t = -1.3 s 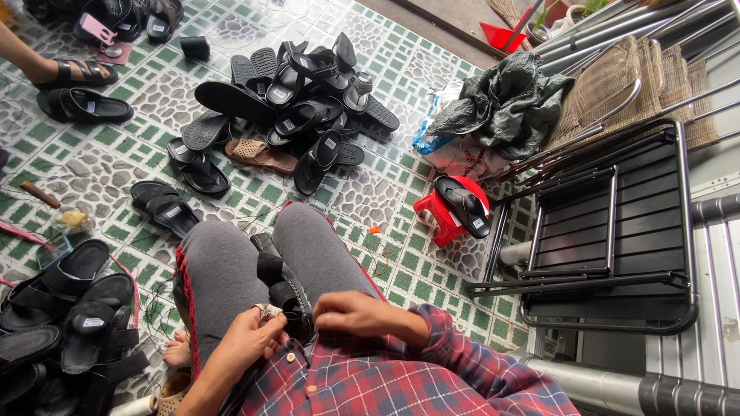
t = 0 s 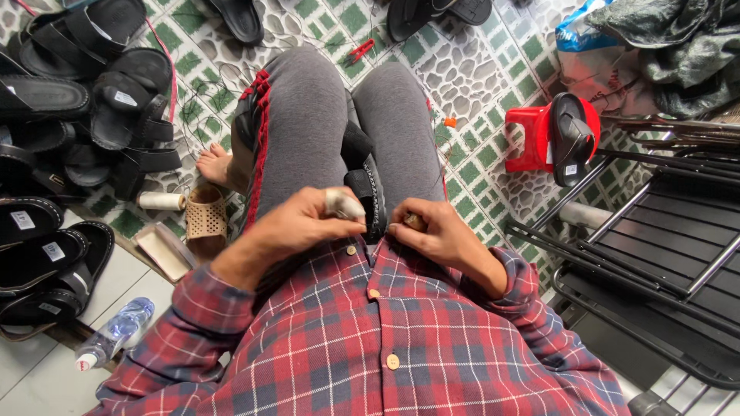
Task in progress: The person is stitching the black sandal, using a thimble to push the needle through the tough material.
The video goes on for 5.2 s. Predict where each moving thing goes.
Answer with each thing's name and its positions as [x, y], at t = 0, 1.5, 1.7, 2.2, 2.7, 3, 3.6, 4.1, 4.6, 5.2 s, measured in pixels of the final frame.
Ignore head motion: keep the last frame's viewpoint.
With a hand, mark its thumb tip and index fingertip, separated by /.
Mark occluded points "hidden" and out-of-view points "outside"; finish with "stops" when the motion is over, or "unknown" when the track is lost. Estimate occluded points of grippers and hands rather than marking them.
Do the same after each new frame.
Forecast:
black sandal with stitched sole: [363, 183] [359, 163] [359, 163] [360, 155] [363, 150] [363, 148] [367, 99] [359, 131] [357, 129] [361, 122]
black stitching thread: hidden [318, 186] [329, 206] [290, 177] [290, 177] [290, 177] [290, 177] [292, 192] [286, 209] [301, 188]
left hand: [359, 227]/[360, 226] [294, 150]/[298, 153] [230, 122]/[200, 107] [378, 242]/[378, 187] [383, 234]/[384, 188] [382, 233]/[384, 186] [377, 214]/[392, 184] [364, 235]/[349, 236] [369, 217]/[357, 219] [383, 200]/[372, 201]
right hand: [395, 231]/[394, 226] [416, 213]/[398, 186] [408, 237]/[390, 210] [415, 233]/[390, 212] [418, 229]/[393, 216] [411, 225]/[387, 218] [409, 228]/[394, 214] [400, 224]/[389, 213] [403, 227]/[386, 213] [465, 243]/[438, 224]

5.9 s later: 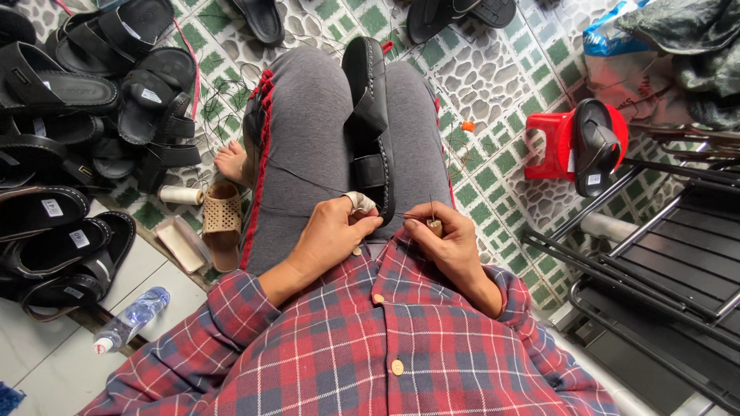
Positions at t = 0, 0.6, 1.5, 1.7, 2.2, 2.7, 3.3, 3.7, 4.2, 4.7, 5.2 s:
wooden-handled stitching awl: [434, 226] [436, 230] [601, 165] [650, 145] [415, 208] [424, 205] [453, 186] hidden hidden hidden hidden
black stitching thread: [306, 181] [308, 179] [411, 195] [422, 197] [307, 179] [338, 126] [309, 166] [312, 190] [294, 174] stops
left hand: [375, 220]/[375, 215] [380, 209]/[378, 211] [358, 207]/[353, 220] [360, 203]/[364, 197] [365, 222]/[361, 215] [427, 89]/[420, 106] [375, 205]/[377, 206] [183, 124]/[172, 132] [385, 226]/[372, 195] [389, 222]/[369, 210] [385, 222]/[364, 213]
right hand: [407, 230]/[407, 221] [406, 237]/[408, 230] [456, 191]/[444, 185] [673, 106]/[661, 90] [400, 214]/[401, 209] [393, 214]/[395, 213] [439, 191]/[427, 183] [415, 231]/[400, 203] [415, 224]/[399, 205] [423, 215]/[401, 201] [413, 218]/[396, 206]

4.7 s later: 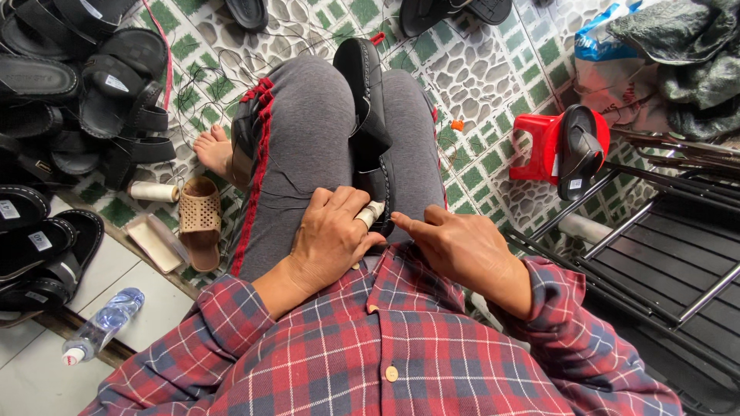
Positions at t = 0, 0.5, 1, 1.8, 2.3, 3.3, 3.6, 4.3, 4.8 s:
black sandal with stitched sole: [368, 133] [368, 136] [387, 155] [365, 151] [377, 165] [376, 160] [374, 165] [375, 147] [375, 147]
wooden-handled stitching awl: hidden hidden hidden hidden [445, 267] [554, 227] [595, 213] [428, 237] [426, 228]
black stitching thread: [283, 185] [283, 185] [290, 173] [301, 154] [302, 186] [285, 199] [296, 254] [393, 219] [391, 203]
left hand: [384, 240]/[363, 227] [381, 242]/[358, 232] [386, 270]/[385, 270] [374, 241]/[372, 222] [375, 262]/[366, 263] [371, 240]/[369, 247] [363, 242]/[362, 236] [376, 166]/[381, 180] [383, 91]/[383, 114]
right hand: [419, 237]/[396, 220] [408, 238]/[391, 225] [414, 262]/[402, 245] [438, 290]/[428, 266] [416, 269]/[418, 250] [410, 263]/[402, 252] [627, 180]/[609, 166] [400, 250]/[399, 246] [395, 241]/[396, 239]

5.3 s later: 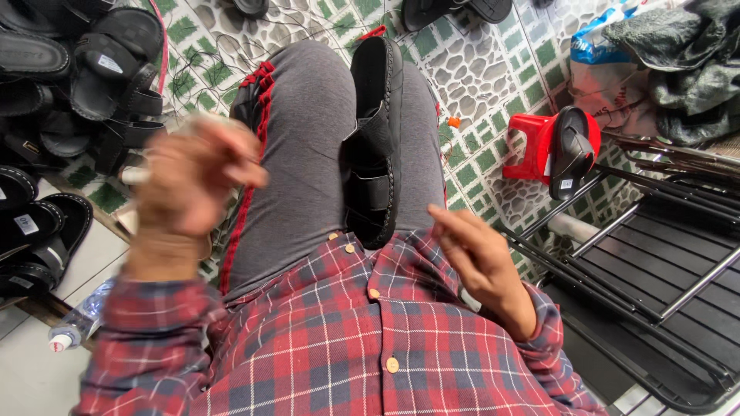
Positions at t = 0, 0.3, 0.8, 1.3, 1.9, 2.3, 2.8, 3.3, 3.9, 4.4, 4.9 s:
black sandal with stitched sole: [373, 142] [373, 142] [378, 132] [375, 124] [368, 156] [368, 160] [362, 149] [360, 146] stops
wooden-handled stitching awl: hidden hidden hidden hidden hidden hidden hidden [420, 267] [439, 257] [446, 256] [428, 264]
black stitching thread: [312, 202] [353, 219] [288, 189] [288, 189] [350, 248] [269, 238] [280, 230] [392, 253] [397, 243] stops
left hand: [262, 158]/[273, 166] [261, 171]/[221, 177] [385, 245]/[399, 192] [385, 246]/[394, 186] [330, 261]/[306, 267] [357, 269]/[362, 265] [363, 250]/[359, 239] [362, 239]/[358, 227] [361, 247]/[356, 237] [363, 235]/[358, 233] [362, 237]/[359, 235]
right hand: [443, 239]/[429, 208] [414, 248]/[399, 221] [422, 245]/[402, 226] [407, 235]/[389, 222] [393, 260]/[376, 250] [392, 259]/[375, 252] [396, 258]/[380, 247] [450, 284]/[427, 268] [425, 257]/[420, 249] [427, 253]/[425, 249] [422, 265]/[421, 265]

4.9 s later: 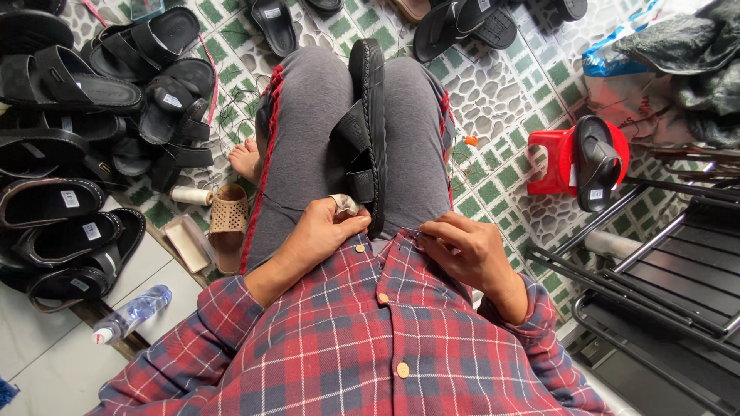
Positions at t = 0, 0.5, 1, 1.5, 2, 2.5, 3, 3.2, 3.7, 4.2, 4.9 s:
black sandal with stitched sole: [364, 136] [362, 137] [360, 136] [361, 137] [352, 158] [348, 146] [352, 138] [353, 138] [346, 136] [349, 137] [337, 130]
wooden-handled stitching awl: [430, 236] hidden hidden hidden hidden [395, 201] [386, 214] hidden hidden hidden hidden
black stitching thread: [402, 229] [411, 237] [421, 247] [433, 260] [329, 212] hidden hidden hidden hidden hidden hidden
left hand: [371, 220]/[368, 218] [362, 218]/[355, 221] [371, 229]/[364, 218] [392, 258]/[404, 219] [174, 180]/[175, 168] [362, 245]/[338, 203] [353, 223]/[337, 207] [346, 223]/[334, 206] [341, 228]/[332, 206] [340, 236]/[332, 219] [330, 227]/[323, 213]
right hand: [425, 237]/[423, 236] [388, 241]/[380, 231] [417, 257]/[410, 259] [618, 355]/[650, 334] [549, 257]/[574, 226] [366, 213]/[368, 194] [379, 221]/[367, 186] [369, 229]/[347, 202] [367, 228]/[341, 204] [368, 220]/[340, 204] [343, 210]/[321, 199]

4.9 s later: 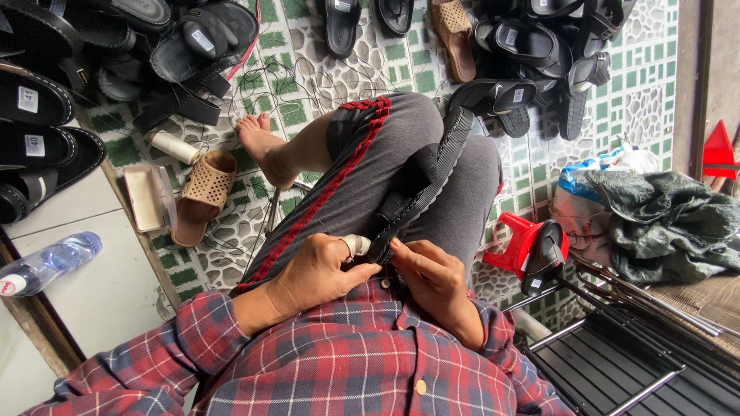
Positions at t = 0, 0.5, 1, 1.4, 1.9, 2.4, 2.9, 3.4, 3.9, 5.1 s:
black sandal with stitched sole: [422, 185] [425, 195] [436, 226] [436, 226] [436, 226] [434, 217] [436, 215] [445, 211] [459, 206] [442, 204]
wooden-handled stitching awl: hidden hidden [400, 274] [411, 274] [406, 272] [411, 270] [410, 269] [427, 275] [463, 295] hidden
black stitching thread: hidden hidden [358, 280] [365, 265] [380, 293] [393, 260] [392, 263] [424, 273] [431, 282] [428, 289]
left hand: [376, 269]/[370, 251] [376, 279]/[376, 253] [331, 298]/[321, 293] [330, 268]/[316, 275] [353, 320]/[363, 311] [387, 258]/[391, 249] [379, 271]/[391, 254] [406, 263]/[412, 246] [423, 261]/[424, 247] [411, 274]/[432, 248]
right hand: [397, 259]/[389, 245] [398, 266]/[394, 255] [403, 286]/[400, 275] [409, 287]/[408, 274] [406, 284]/[406, 273] [415, 282]/[413, 272] [417, 284]/[413, 273] [456, 299]/[435, 276] [468, 307]/[458, 286] [588, 384]/[576, 381]

